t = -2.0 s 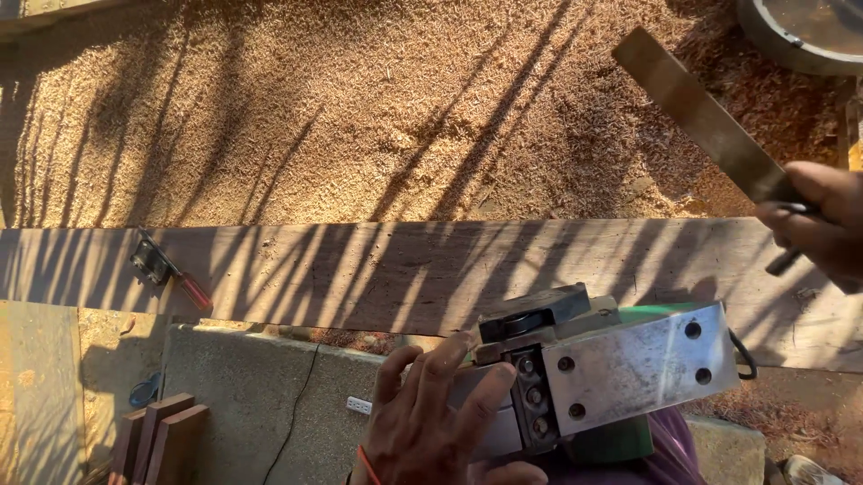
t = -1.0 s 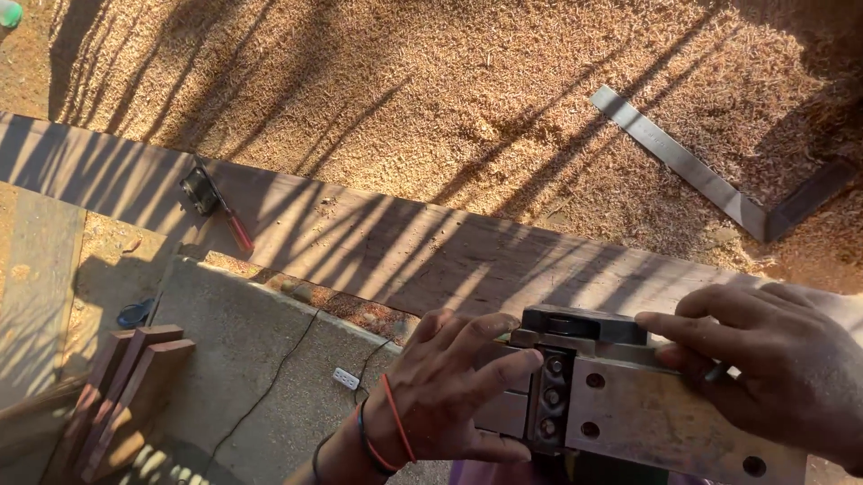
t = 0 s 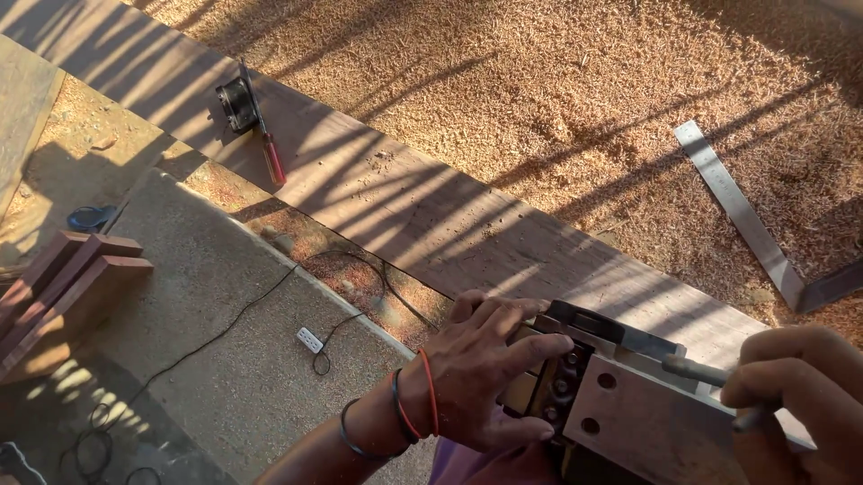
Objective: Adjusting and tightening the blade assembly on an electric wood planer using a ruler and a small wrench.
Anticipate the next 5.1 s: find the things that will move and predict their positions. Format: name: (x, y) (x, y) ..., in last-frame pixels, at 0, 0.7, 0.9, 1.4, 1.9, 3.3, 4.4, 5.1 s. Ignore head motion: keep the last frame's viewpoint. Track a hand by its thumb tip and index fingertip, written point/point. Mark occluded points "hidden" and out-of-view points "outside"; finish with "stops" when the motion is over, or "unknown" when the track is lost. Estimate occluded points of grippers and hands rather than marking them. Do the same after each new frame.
green electric wood planer: (610, 407) (596, 398) (592, 398) (586, 389) (586, 388) (628, 403) (652, 410) (654, 413)
small T-handle socket wrench: (725, 380) (611, 390) (599, 384) (597, 388) (592, 406) (638, 381) (723, 421) (679, 401)
left hand: (547, 437)/(563, 341) (543, 435)/(557, 335) (541, 435)/(553, 333) (528, 428)/(538, 335) (528, 427)/(540, 339) (577, 458)/(571, 360) (596, 460)/(591, 377) (600, 474)/(592, 379)
right hand: (729, 394)/(738, 393) (651, 450)/(616, 388) (639, 440)/(606, 378) (636, 444)/(605, 387) (635, 465)/(594, 411) (676, 451)/(650, 392) (746, 413)/(759, 399) (726, 483)/(682, 421)

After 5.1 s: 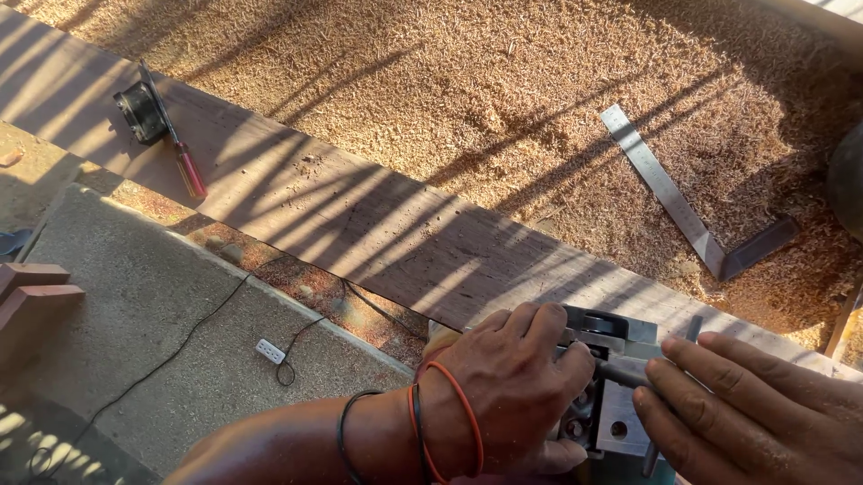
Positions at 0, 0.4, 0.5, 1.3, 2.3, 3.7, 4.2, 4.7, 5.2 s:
green electric wood planer: (623, 400) (621, 401) (620, 401) (621, 402) (626, 392) (612, 373) stops
small T-handle socket wrench: (639, 381) (631, 386) (630, 386) (631, 387) (620, 459) (563, 444) (564, 449) (565, 451) (579, 428)
left hand: (577, 465)/(562, 372) (574, 467)/(564, 374) (573, 468)/(564, 374) (571, 449)/(579, 354) (577, 452)/(583, 356) (576, 434)/(586, 354) (576, 436)/(587, 349) (575, 437)/(586, 349) (583, 446)/(583, 346)
right hand: (685, 455)/(644, 401) (685, 458)/(637, 405) (682, 460)/(637, 404) (674, 459)/(638, 407) (665, 466)/(617, 412) (623, 483)/(579, 436) (623, 482)/(581, 434) (623, 480)/(584, 429) (627, 477)/(595, 415)

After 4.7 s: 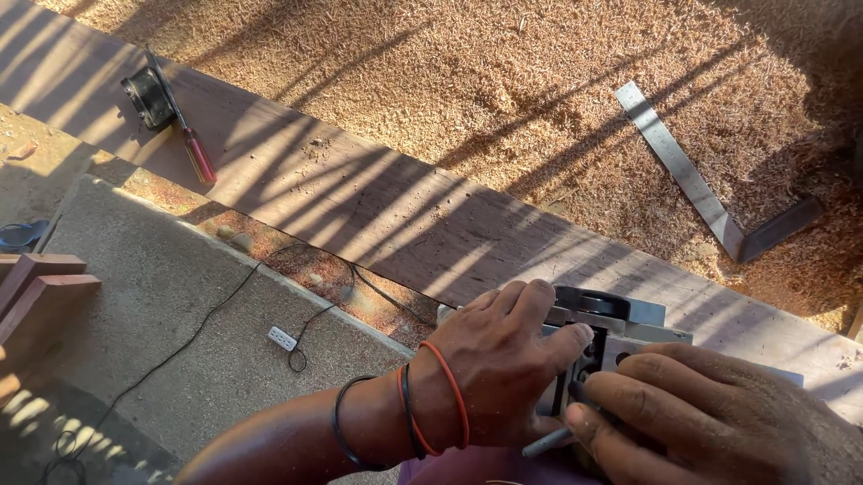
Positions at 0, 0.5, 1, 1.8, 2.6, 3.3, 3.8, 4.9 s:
green electric wood planer: (610, 356) (609, 350) (606, 337) (609, 330) (627, 381) (620, 378) (614, 380) (620, 375)
small T-handle socket wrench: (560, 434) (573, 411) (568, 391) (569, 391) (654, 343) (634, 346) (624, 347) (630, 392)
left hand: (572, 421)/(583, 332) (580, 429)/(580, 329) (576, 435)/(578, 332) (576, 432)/(577, 332) (571, 435)/(574, 329) (565, 427)/(555, 337) (564, 426)/(551, 341) (569, 431)/(553, 346)
right hand: (619, 462)/(578, 412) (622, 459)/(589, 398) (634, 457)/(591, 378) (632, 456)/(581, 367) (687, 399)/(664, 336) (685, 434)/(647, 348) (681, 427)/(635, 362) (685, 436)/(648, 388)

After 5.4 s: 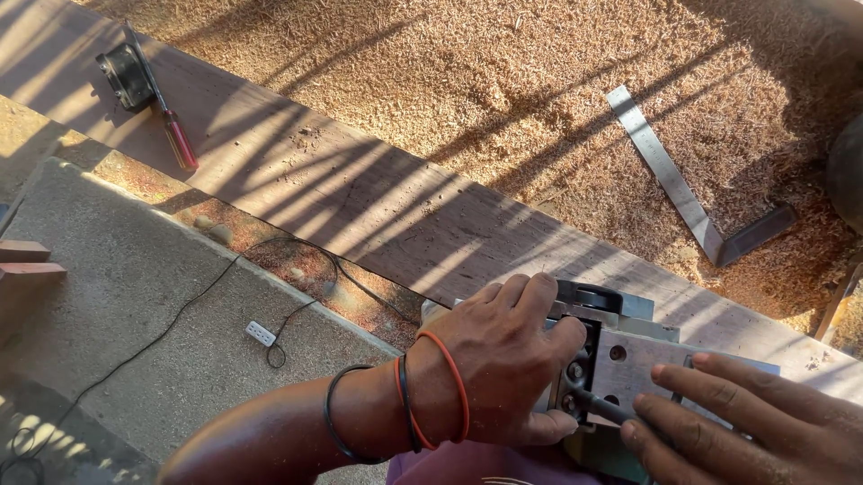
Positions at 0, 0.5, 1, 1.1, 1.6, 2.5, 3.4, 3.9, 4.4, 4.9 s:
green electric wood planer: (618, 377) (622, 379) (623, 379) (623, 378) (622, 378) (621, 382) (642, 371) (655, 326) (626, 306) (588, 306)
steel try square ruler: (676, 186) (676, 186) (676, 186) (676, 186) (676, 186) (676, 186) (676, 186) (676, 186) (676, 186) (663, 199)
small T-handle socket wrench: (618, 415) (605, 422) (621, 436) (626, 433) (622, 429) (616, 432) (757, 201) (644, 228) stops
left hand: (565, 432)/(550, 346) (567, 431)/(549, 347) (568, 431)/(556, 345) (569, 431)/(557, 344) (569, 430)/(556, 344) (568, 429)/(557, 344) (561, 417)/(574, 301) (560, 343)/(580, 248) (554, 275)/(552, 230) (548, 231)/(542, 238)
right hand: (679, 465)/(633, 425) (664, 469)/(624, 418) (634, 449)/(627, 400) (635, 456)/(634, 383) (658, 484)/(621, 411) (634, 460)/(679, 448) (744, 228)/(739, 203) (680, 228)/(654, 221) (677, 366)/(643, 256) (672, 225)/(667, 220)

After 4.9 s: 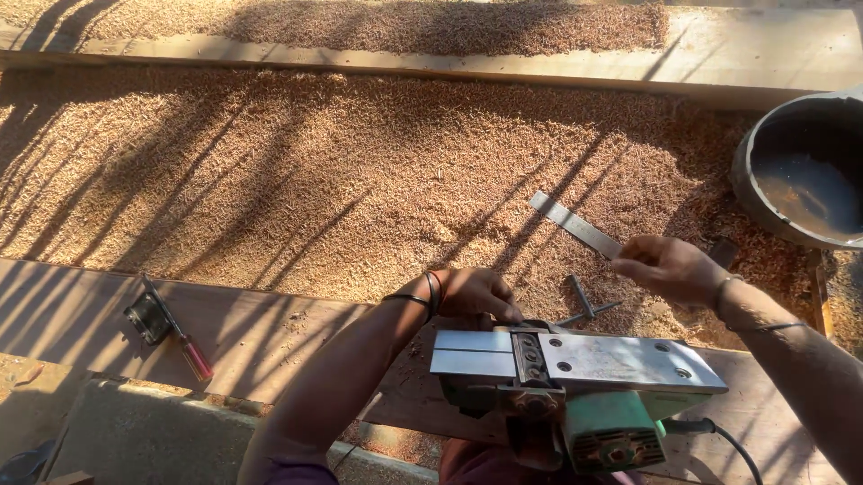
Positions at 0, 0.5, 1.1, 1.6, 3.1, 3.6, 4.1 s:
green electric wood planer: (577, 375) (571, 380) (568, 371) (564, 367) stops
steel try square ruler: (614, 249) (619, 259) (636, 274) (580, 312) stops
left hand: (513, 316)/(514, 322) (522, 321)/(499, 327) (516, 312)/(504, 318) (503, 303)/(490, 309) (508, 299)/(489, 302) stops
right hand: (620, 275)/(621, 269) (621, 276)/(642, 263) (658, 299)/(652, 289) (620, 332)/(591, 298) (616, 332)/(594, 307) (610, 328)/(590, 307) (613, 325)/(593, 302)

